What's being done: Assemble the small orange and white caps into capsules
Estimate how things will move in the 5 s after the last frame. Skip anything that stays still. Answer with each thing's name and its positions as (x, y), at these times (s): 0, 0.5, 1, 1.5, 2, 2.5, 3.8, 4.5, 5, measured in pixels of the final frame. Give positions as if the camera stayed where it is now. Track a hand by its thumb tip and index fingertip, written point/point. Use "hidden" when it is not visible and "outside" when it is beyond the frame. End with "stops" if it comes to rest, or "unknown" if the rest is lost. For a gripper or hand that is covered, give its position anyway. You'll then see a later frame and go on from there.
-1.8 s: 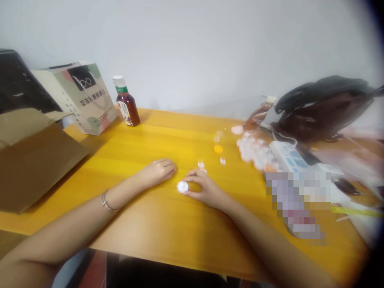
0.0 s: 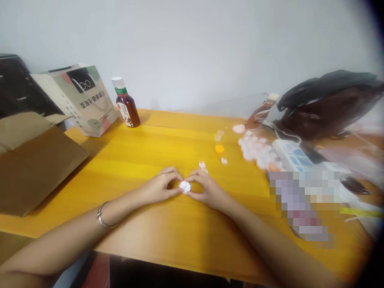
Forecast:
round white cap: (185, 186) (186, 187) (188, 179) (187, 177) (187, 177) (187, 178) (186, 177) (186, 182) (185, 184)
round orange cap: (220, 148) (220, 148) (220, 148) (220, 148) (220, 148) (220, 148) (220, 148) (220, 148) (200, 154)
left hand: (182, 188)/(184, 183) (185, 185)/(188, 185) (182, 179)/(186, 176) (181, 174)/(181, 170) (183, 180)/(184, 177) (184, 180)/(182, 179) (185, 178)/(181, 174) (191, 158)/(193, 156) (219, 151)/(225, 149)
right hand: (188, 192)/(185, 184) (188, 191)/(186, 183) (187, 185)/(189, 175) (188, 185)/(190, 175) (187, 186)/(189, 174) (186, 184)/(189, 176) (186, 184)/(189, 175) (187, 189)/(186, 178) (188, 192)/(185, 180)

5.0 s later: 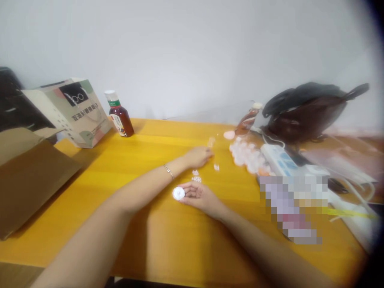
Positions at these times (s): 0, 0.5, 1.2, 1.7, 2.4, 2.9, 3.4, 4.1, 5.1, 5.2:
round white cap: (178, 193) (180, 189) (181, 185) (182, 186) (182, 190) (182, 192) hidden hidden hidden hidden
round orange cap: (192, 163) (169, 171) (171, 180) (176, 184) (177, 188) (177, 191) (176, 191) (178, 196) stops
small pale pink plastic piece: (196, 178) (196, 178) (196, 178) (196, 178) (196, 178) (196, 178) (196, 178) (195, 180) (188, 183) (195, 177)
left hand: (211, 158)/(216, 156) (165, 172)/(172, 163) (168, 179)/(175, 173) (175, 190)/(178, 178) (178, 195)/(182, 183) (178, 196)/(181, 187) (177, 199)/(182, 188) (180, 202)/(184, 190) (181, 189)/(183, 186) (183, 186)/(185, 183)
right hand: (181, 201)/(179, 189) (181, 197)/(180, 185) (182, 193)/(182, 182) (181, 193)/(182, 183) (179, 197)/(179, 186) (178, 198)/(180, 187) (180, 196)/(182, 187) (200, 177)/(204, 175) (186, 186)/(187, 183) (191, 181)/(193, 181)

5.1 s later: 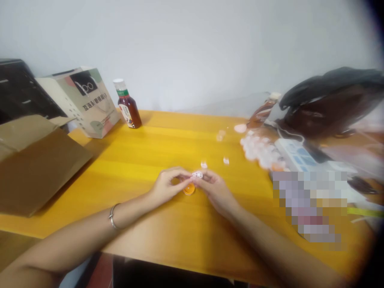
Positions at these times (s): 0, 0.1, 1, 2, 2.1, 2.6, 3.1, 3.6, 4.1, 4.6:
small pale pink plastic piece: (197, 174) (204, 169) (198, 169) (194, 173) (193, 173) (193, 172) (192, 174) (191, 175) (192, 175) (204, 167)
small pale pink plastic piece: (204, 165) (202, 165) (186, 166) (190, 172) (190, 172) hidden hidden hidden hidden hidden
left hand: (190, 180)/(192, 178) (192, 178)/(193, 175) (187, 169)/(185, 167) (191, 174)/(196, 168) (191, 174)/(196, 168) (192, 174)/(195, 167) (192, 173)/(193, 169) (193, 174)/(192, 173) (191, 174)/(196, 170) (188, 167)/(192, 164)
right hand: (195, 178)/(196, 175) (200, 173)/(202, 173) (200, 172)/(199, 172) (195, 176)/(193, 175) (195, 176)/(193, 175) (195, 177)/(192, 175) (194, 177)/(192, 177) (192, 178)/(194, 180) (195, 180)/(194, 175) (202, 173)/(207, 174)

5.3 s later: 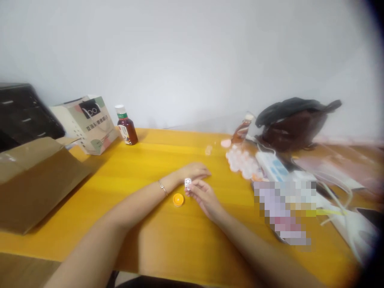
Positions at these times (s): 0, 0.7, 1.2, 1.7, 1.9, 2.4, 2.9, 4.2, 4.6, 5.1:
small pale pink plastic piece: (196, 177) (180, 181) (182, 184) (182, 185) hidden hidden hidden hidden hidden hidden
left hand: (207, 176)/(211, 176) (180, 183)/(181, 176) (181, 186)/(186, 181) (182, 187)/(187, 182) (182, 186)/(186, 183) (184, 185)/(186, 183) (184, 183)/(185, 181) (182, 190)/(187, 183) (182, 187)/(186, 182) (183, 186)/(185, 182)
right hand: (190, 185)/(191, 187) (188, 185)/(191, 185) (186, 187)/(183, 187) (186, 186)/(184, 188) stops

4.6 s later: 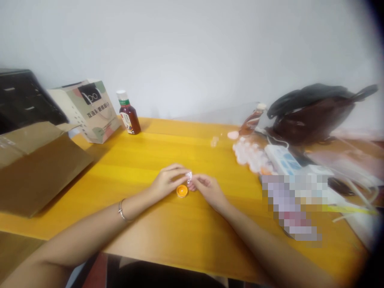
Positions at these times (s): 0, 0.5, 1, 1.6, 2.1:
small pale pink plastic piece: (189, 176) (188, 176) (188, 176) (183, 185) (184, 186)
left hand: (187, 178)/(191, 173) (188, 177)/(190, 173) (189, 175)/(189, 173) (183, 187)/(184, 186) (182, 188)/(183, 189)
right hand: (192, 178)/(189, 183) (190, 180)/(188, 182) (189, 180)/(189, 183) (184, 195)/(184, 189) (185, 194)/(184, 189)

